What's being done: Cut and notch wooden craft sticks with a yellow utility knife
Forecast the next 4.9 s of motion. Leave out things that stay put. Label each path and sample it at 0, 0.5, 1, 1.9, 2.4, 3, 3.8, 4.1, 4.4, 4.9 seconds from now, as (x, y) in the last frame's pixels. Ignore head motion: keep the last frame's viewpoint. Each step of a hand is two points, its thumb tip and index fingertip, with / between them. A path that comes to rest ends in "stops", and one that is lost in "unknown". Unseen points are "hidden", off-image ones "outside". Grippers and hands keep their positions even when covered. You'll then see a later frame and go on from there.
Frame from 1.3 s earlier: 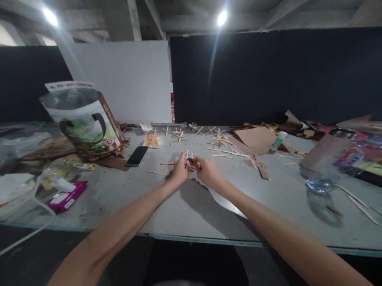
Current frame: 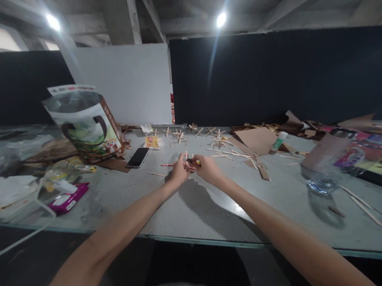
yellow and black utility knife: (195, 162) (194, 161) (191, 162) (193, 164) (194, 163) (190, 164) (193, 163) (200, 156) (202, 154) (203, 155)
thin wooden craft stick: (186, 156) (186, 155) (185, 155) (186, 154) (183, 156) (181, 156) (172, 148) (179, 148) (186, 148) (186, 148)
left hand: (191, 168)/(190, 157) (192, 166)/(190, 157) (192, 163)/(189, 157) (188, 163)/(190, 153) (185, 159)/(189, 153) (182, 161)/(185, 154) (174, 156)/(178, 156) (183, 150)/(180, 148) (192, 150)/(184, 149) (193, 151)/(187, 152)
right hand: (196, 165)/(191, 166) (195, 164)/(191, 165) (194, 168)/(188, 165) (192, 166)/(188, 164) (193, 164)/(190, 162) (190, 167)/(188, 162) (194, 165)/(191, 161) (200, 159)/(198, 156) stops

